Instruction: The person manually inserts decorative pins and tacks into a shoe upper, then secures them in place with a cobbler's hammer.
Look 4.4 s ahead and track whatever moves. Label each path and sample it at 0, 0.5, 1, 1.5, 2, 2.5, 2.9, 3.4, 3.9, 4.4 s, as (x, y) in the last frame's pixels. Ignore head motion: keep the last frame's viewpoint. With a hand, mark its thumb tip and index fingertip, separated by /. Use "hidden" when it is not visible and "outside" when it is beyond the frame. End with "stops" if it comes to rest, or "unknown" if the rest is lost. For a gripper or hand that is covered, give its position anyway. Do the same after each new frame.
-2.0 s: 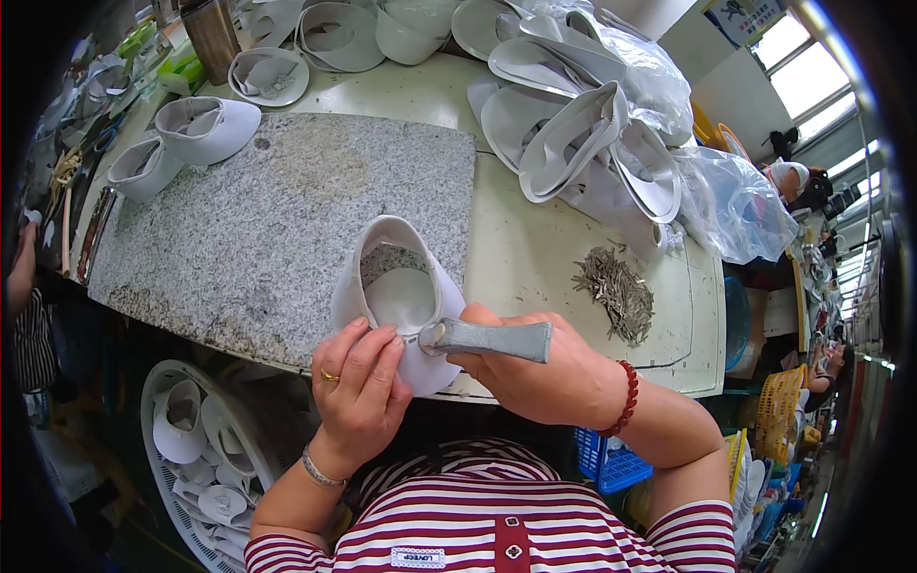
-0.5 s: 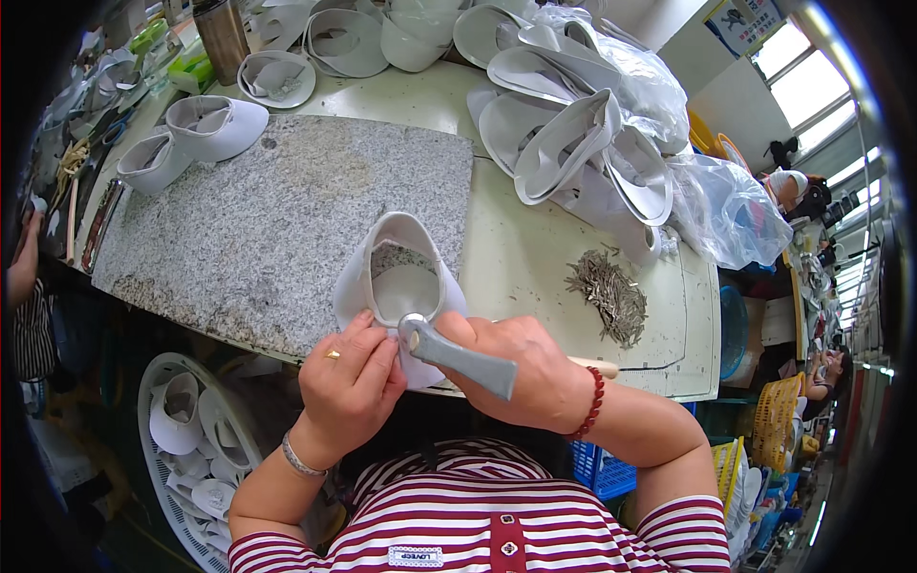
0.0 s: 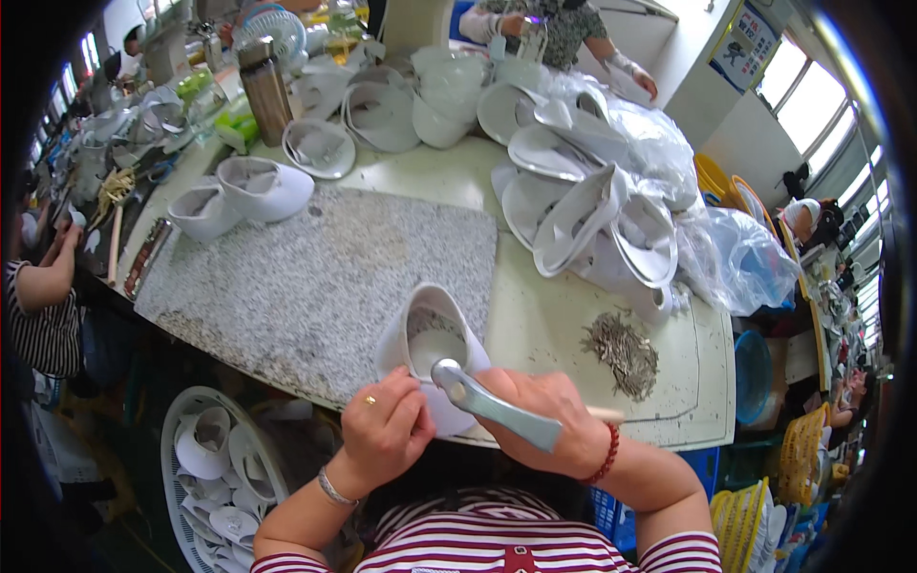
cobbler's hammer with wooden handle: (499, 408) (629, 393) (694, 396) (697, 411) stops
white shoe upper: (431, 352) (324, 270) (344, 163) stops
white shoe upper: (579, 219) (579, 219) (579, 219) (557, 164) (508, 290) stops
small white rhinestone bow ornament: hidden hidden hidden hidden hidden hidden hidden (616, 361) (608, 390) (605, 383)
left hand: (417, 406)/(420, 395) (362, 313)/(357, 288) (515, 267)/(523, 221) (525, 218)/(537, 197) (564, 375)/(571, 376) (625, 316)/(633, 291) (622, 312)/(622, 297) (617, 378)/(617, 366) (609, 393)/(610, 393) (601, 385)/(605, 378)
right hand: (485, 410)/(485, 391) (601, 395)/(603, 388) (691, 396)/(699, 388) (684, 396)/(694, 380) (618, 368)/(626, 358) (627, 361)/(630, 362) (631, 360)/(634, 356) (626, 381)/(620, 370) (621, 391)/(617, 384) (612, 410)/(615, 399)

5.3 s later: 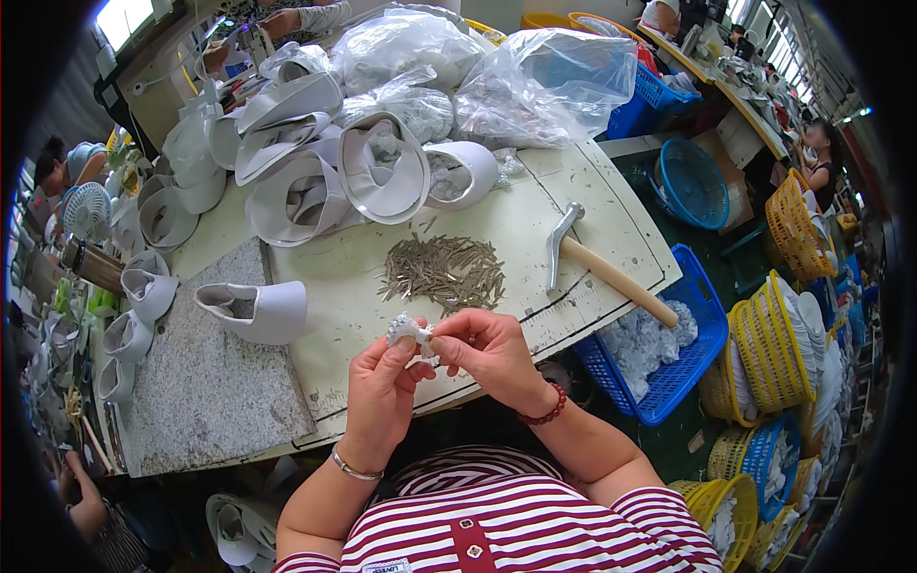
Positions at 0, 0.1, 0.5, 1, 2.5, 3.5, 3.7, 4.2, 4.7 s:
small white rhinestone bow ornament: (414, 338) (414, 338) (413, 339) (418, 343) (420, 352) (424, 355) (427, 355) (426, 348) (415, 346)
left hand: (401, 340)/(420, 324) (403, 341)/(421, 325) (403, 343)/(419, 325) (405, 347)/(424, 334) (408, 347)/(433, 339) (429, 358)/(436, 339) (433, 357)/(433, 337) (430, 353)/(434, 336) (419, 346)/(431, 336)
right hand: (433, 344)/(428, 339) (432, 344)/(427, 339) (434, 348)/(431, 333) (434, 353)/(429, 331) (440, 358)/(435, 343) (440, 352)/(447, 340) (441, 351)/(446, 340) (433, 352)/(438, 329) (435, 348)/(428, 338)

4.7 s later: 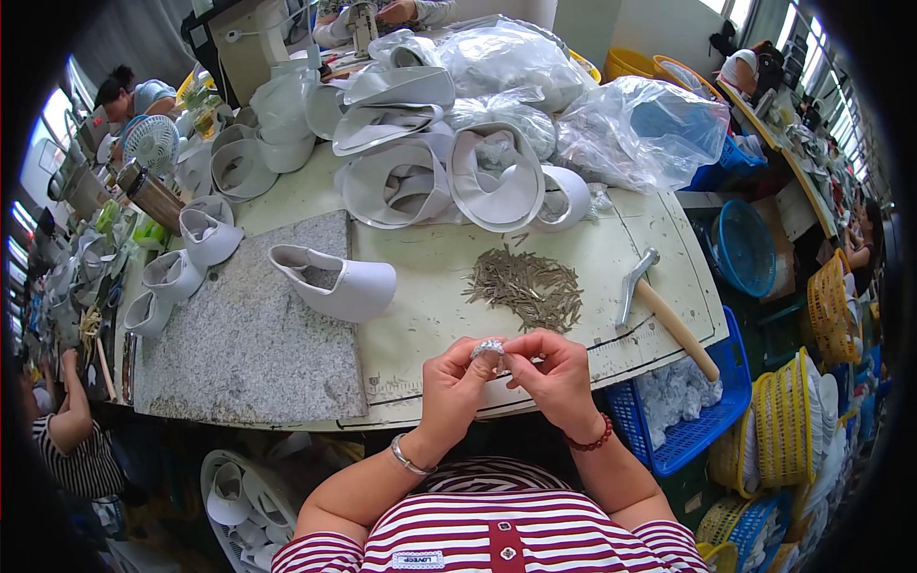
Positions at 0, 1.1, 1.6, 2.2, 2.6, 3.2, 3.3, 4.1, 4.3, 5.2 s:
white shoe upper: (337, 282) (458, 368) (465, 380) (476, 389) (478, 386) (479, 387) (479, 387) (479, 374) (474, 373) (494, 385)
small white rhinestone bow ornament: (489, 351) (471, 381) (478, 378) (472, 389) (481, 388) (483, 393) (484, 394) (487, 380) (485, 378) (498, 390)
left hand: (494, 352)/(505, 344) (424, 330)/(445, 329) (460, 362)/(467, 342) (454, 373)/(476, 350) (469, 381)/(475, 362) (473, 384)/(475, 366) (473, 386)/(477, 369) (469, 381)/(473, 361) (475, 379)/(470, 344) (479, 384)/(479, 369)
right hand: (507, 356)/(502, 346) (491, 370)/(486, 359) (495, 367)/(489, 348) (484, 378)/(480, 354) (487, 370)/(485, 341) (489, 371)/(487, 358) (491, 370)/(486, 359) (485, 374)/(485, 358) (495, 379)/(492, 365) (517, 390)/(507, 374)

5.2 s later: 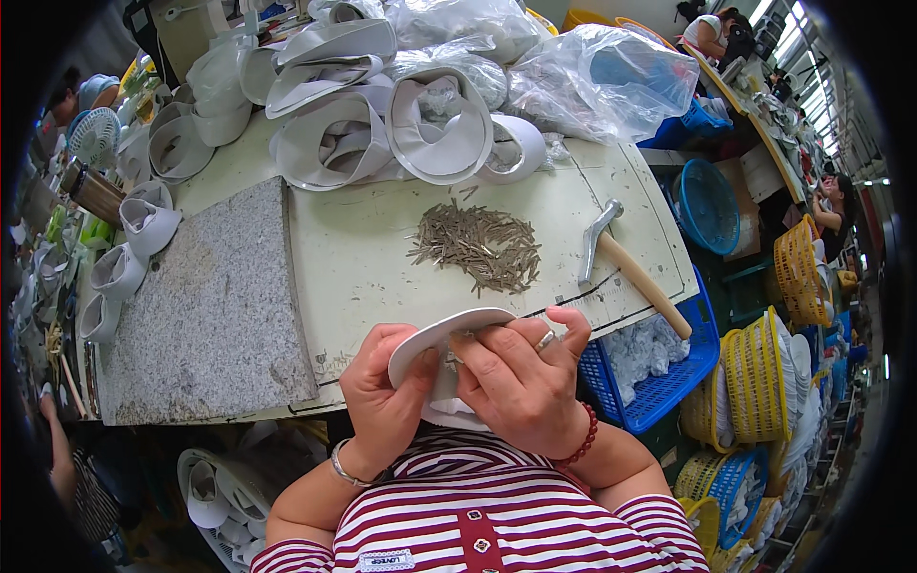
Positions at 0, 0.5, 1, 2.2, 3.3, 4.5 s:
white shoe upper: (447, 358) (454, 359) (451, 356) (454, 360) (469, 351) (501, 370)
small white rhinestone bow ornament: (453, 362) (451, 416) (457, 393) (482, 374) (487, 384) hidden
left hand: (432, 356)/(431, 339) (441, 351)/(437, 335) (449, 371)/(444, 345) (441, 356)/(454, 338) (447, 378)/(459, 354) (468, 413)/(491, 375)
right hand: (474, 361)/(461, 343) (468, 407)/(463, 400) (454, 393)/(456, 371) (476, 371)/(478, 349) (477, 369)/(480, 343) (464, 391)/(495, 335)

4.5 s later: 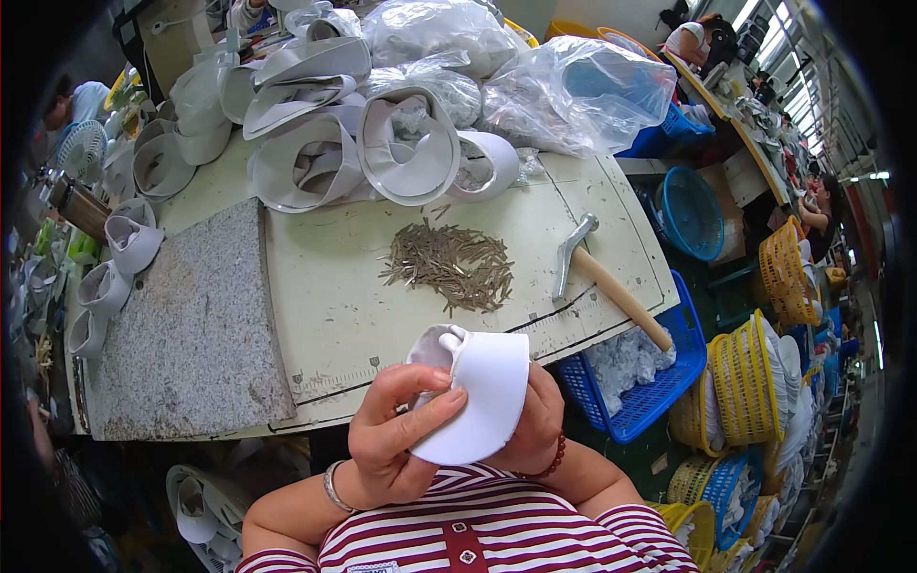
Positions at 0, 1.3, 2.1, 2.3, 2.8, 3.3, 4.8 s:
white shoe upper: (470, 390) (443, 352) (443, 344) (446, 353) (452, 357) stops
small white rhinestone bow ornament: hidden (456, 375) (456, 379) (452, 385) (453, 390) (458, 394) (479, 384)
left hand: (439, 432)/(459, 395) (436, 374)/(431, 356) (438, 365)/(435, 353) (436, 371)/(438, 358) (440, 376)/(442, 359) (442, 382)/(452, 357) (459, 385)/(455, 357)
right hand: (435, 410)/(462, 356) (465, 381)/(452, 350) (472, 368)/(456, 346) (468, 382)/(458, 363) (462, 387)/(460, 373) (463, 393)/(471, 379) (482, 384)/(511, 378)

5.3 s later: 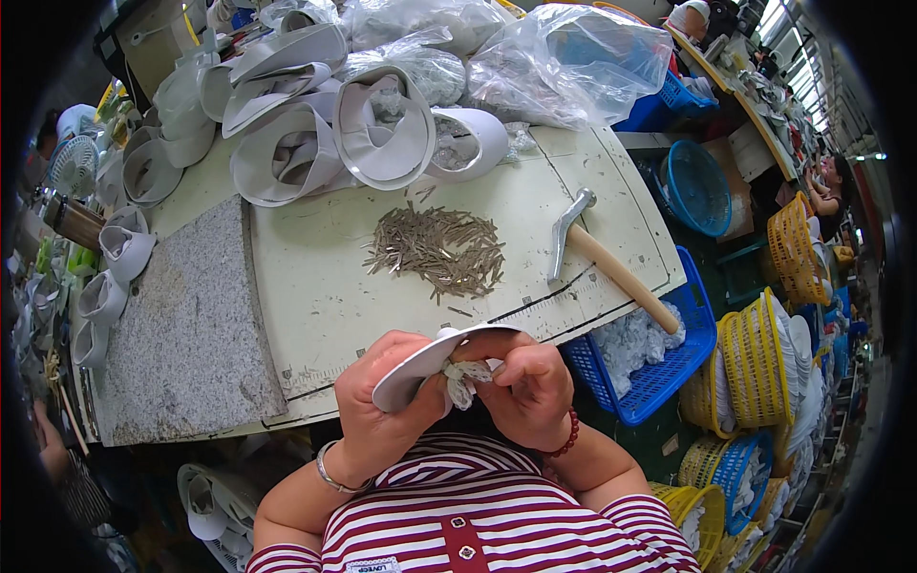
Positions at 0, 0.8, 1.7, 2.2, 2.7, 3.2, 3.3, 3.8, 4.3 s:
white shoe upper: (437, 358) (449, 379) (454, 391) (462, 398) (454, 388) (444, 367) (443, 365) (437, 365) (434, 359)
small white rhinestone bow ornament: (464, 380) (466, 402) hidden hidden hidden (436, 407) (434, 407) (432, 402) (435, 386)
left hand: (445, 380)/(443, 352) (447, 397)/(456, 366) (431, 429)/(441, 410) (436, 436)/(446, 415) (436, 402)/(420, 385) (425, 387)/(416, 374) (424, 385)/(415, 371) (425, 386)/(414, 372) (423, 375)/(428, 356)
right hand: (469, 378)/(498, 370) (474, 380)/(487, 344) (459, 430)/(470, 405) (465, 430)/(476, 417) (468, 411)/(490, 420) (443, 404)/(434, 377) (451, 401)/(435, 370) (448, 400)/(442, 384) (443, 392)/(484, 408)

